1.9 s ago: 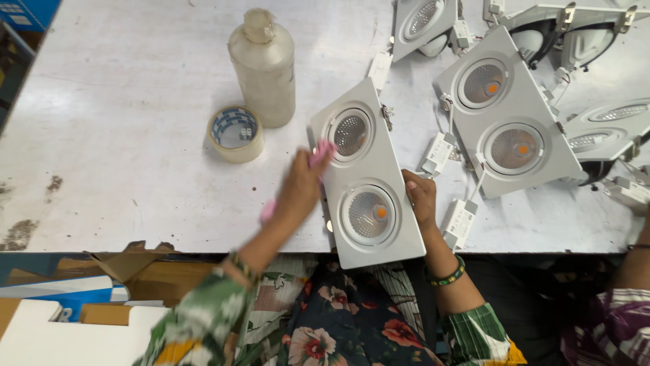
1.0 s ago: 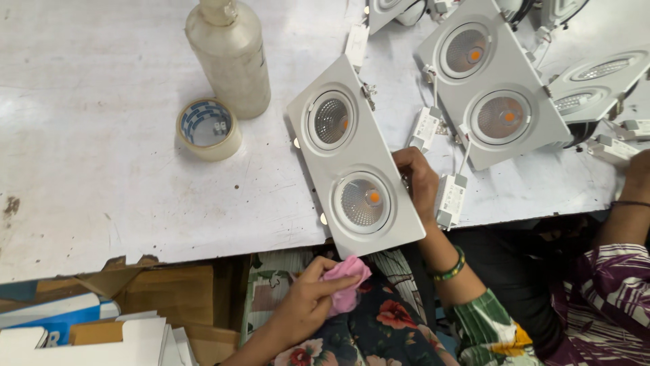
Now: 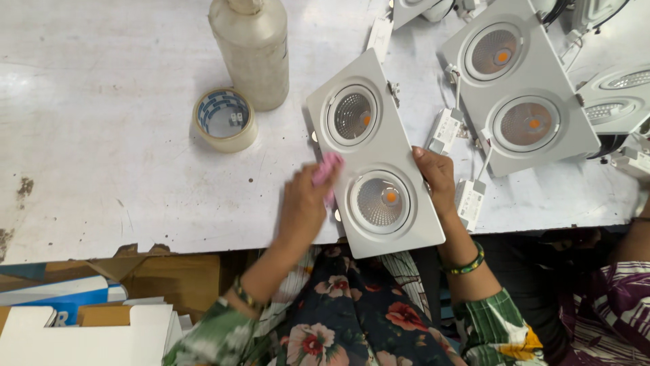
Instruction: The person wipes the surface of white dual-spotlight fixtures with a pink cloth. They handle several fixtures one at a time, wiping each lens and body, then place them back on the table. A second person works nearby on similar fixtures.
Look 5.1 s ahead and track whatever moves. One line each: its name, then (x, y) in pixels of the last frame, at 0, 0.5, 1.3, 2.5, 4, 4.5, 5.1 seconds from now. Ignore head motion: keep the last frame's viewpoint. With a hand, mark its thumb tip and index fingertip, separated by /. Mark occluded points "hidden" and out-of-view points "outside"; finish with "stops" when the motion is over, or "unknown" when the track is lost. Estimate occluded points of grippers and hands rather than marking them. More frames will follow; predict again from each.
pink cloth: (327, 171) (340, 184) (340, 160) (344, 138) (346, 162) (346, 153) (336, 233)
left hand: (329, 196)/(345, 168) (329, 197)/(352, 167) (322, 180)/(354, 158) (330, 159)/(358, 140) (379, 165)/(408, 164) (359, 166)/(371, 162) (333, 246)/(350, 221)
right hand: (420, 151)/(400, 169) (419, 150)/(398, 165) (419, 147)/(400, 167) (425, 147)/(415, 174) (429, 148)/(413, 177) (428, 144)/(412, 175) (432, 147)/(407, 177)

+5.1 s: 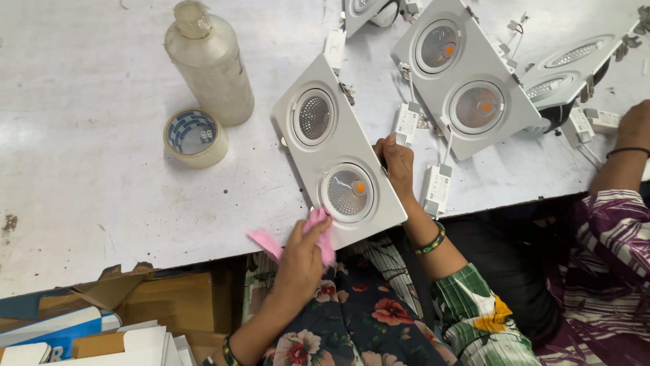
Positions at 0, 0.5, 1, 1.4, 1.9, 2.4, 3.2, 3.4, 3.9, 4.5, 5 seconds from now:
pink cloth: (317, 232) (314, 206) (296, 187) (298, 244) (326, 202) (334, 240) (272, 228) (272, 226) (273, 221) stops
white dual-spotlight fixture: (335, 153) (336, 153) (337, 152) (340, 154) (337, 159) (330, 161) (326, 164) (326, 163) (335, 166) (335, 162) (347, 171)
left hand: (315, 245)/(329, 218) (315, 198)/(322, 187) (329, 170)/(334, 156) (333, 237)/(342, 222) (367, 195)/(384, 180) (383, 239)/(396, 233) (273, 223)/(273, 215) (279, 218)/(277, 210) (285, 215)/(284, 206) stops
right hand: (392, 137)/(376, 169) (390, 138)/(379, 169) (391, 137)/(387, 170) (394, 136)/(387, 170) (384, 140)/(380, 169) (380, 143)/(369, 174) (378, 152)/(373, 179) (374, 147)/(370, 173) (398, 175)/(380, 181) (392, 143)/(379, 166) (407, 172)/(390, 181)

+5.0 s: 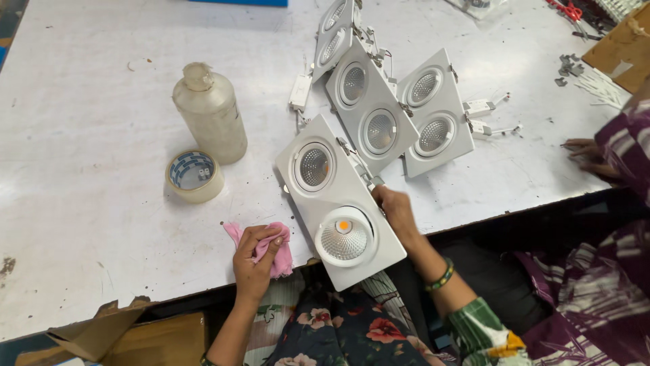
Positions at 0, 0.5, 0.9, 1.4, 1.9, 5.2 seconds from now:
pink cloth: (268, 248) (266, 252) (262, 253) (263, 251) (253, 256) hidden
white dual-spotlight fixture: (334, 199) (326, 205) (310, 193) (311, 191) (296, 189) (448, 27)
left hand: (280, 240)/(278, 232) (277, 244)/(274, 235) (270, 242)/(269, 232) (275, 240)/(273, 231) (257, 242)/(254, 232) unknown
right hand: (388, 196)/(374, 207) (350, 267)/(373, 202) (314, 253)/(350, 208) (323, 243)/(346, 205) (323, 224)/(320, 199) (457, 31)/(477, 9)

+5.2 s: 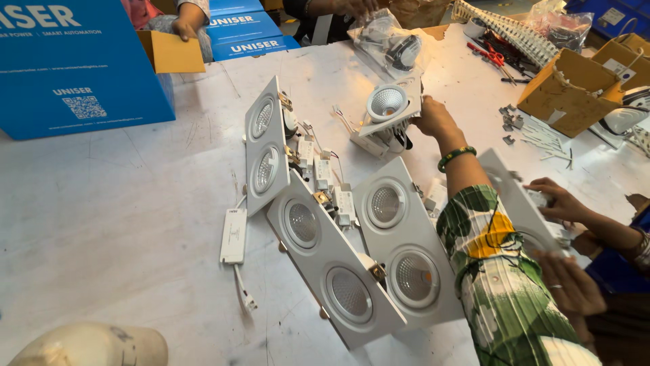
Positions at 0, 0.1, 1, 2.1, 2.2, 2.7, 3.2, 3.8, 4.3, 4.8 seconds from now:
white dual-spotlight fixture: (327, 256) (327, 256) (327, 256) outside outside outside outside outside outside outside
right hand: (401, 115)/(417, 90) (407, 114)/(427, 79) (335, 252)/(331, 233) outside/(348, 359) outside/(349, 361) outside/(347, 364) outside/(343, 362) outside/(339, 361) outside/(340, 364) (367, 361)/(337, 358)

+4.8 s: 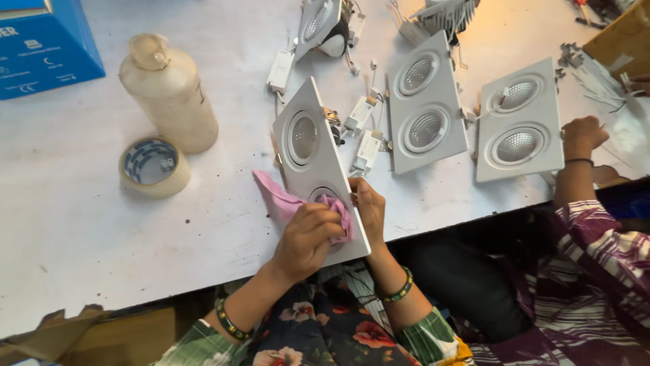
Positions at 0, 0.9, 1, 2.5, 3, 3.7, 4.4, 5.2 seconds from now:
pink cloth: (315, 211) (278, 204) (287, 203) (304, 166) (207, 212) (209, 203) (232, 199) (220, 198)
translucent white plastic bottle: (171, 96) (171, 96) (171, 96) (171, 96) (171, 96) (151, 62) (224, 102) (213, 87)
left hand: (330, 229)/(340, 229) (280, 205)/(286, 197) (286, 206)/(291, 196) (315, 176)/(322, 151) (186, 208)/(192, 181) (175, 194)/(184, 172) (210, 187)/(218, 166) (198, 192)/(199, 170)
right hand: (364, 182)/(340, 187) (365, 180)/(343, 184) (367, 181)/(344, 180) (372, 181)/(349, 183) (330, 118)/(346, 66) (170, 107)/(170, 28) (245, 113)/(192, 118) (214, 118)/(229, 46)

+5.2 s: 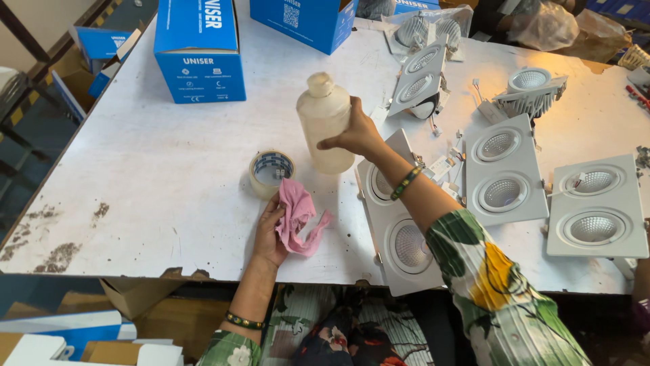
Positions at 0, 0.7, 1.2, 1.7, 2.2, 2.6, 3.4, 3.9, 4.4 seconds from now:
pink cloth: (299, 217) (286, 224) (351, 205) (391, 195) (381, 176) (348, 175) (365, 213) (362, 188) (357, 183)
translucent white plastic bottle: (327, 124) (300, 118) stops
left hand: (284, 206)/(287, 188) (274, 212)/(276, 192) (350, 202)/(355, 182) (388, 210)/(416, 187) (374, 180)/(391, 178) (351, 180)/(363, 163) (362, 220)/(380, 205) (357, 195)/(371, 178) (363, 190)/(378, 173)
right hand: (318, 148)/(344, 96) (383, 176)/(386, 147) (427, 229)/(410, 213) (435, 224)/(409, 227) (429, 228)/(402, 229) (426, 226)/(400, 228) (428, 224)/(404, 227) (436, 222)/(410, 224) (432, 225)/(412, 227)

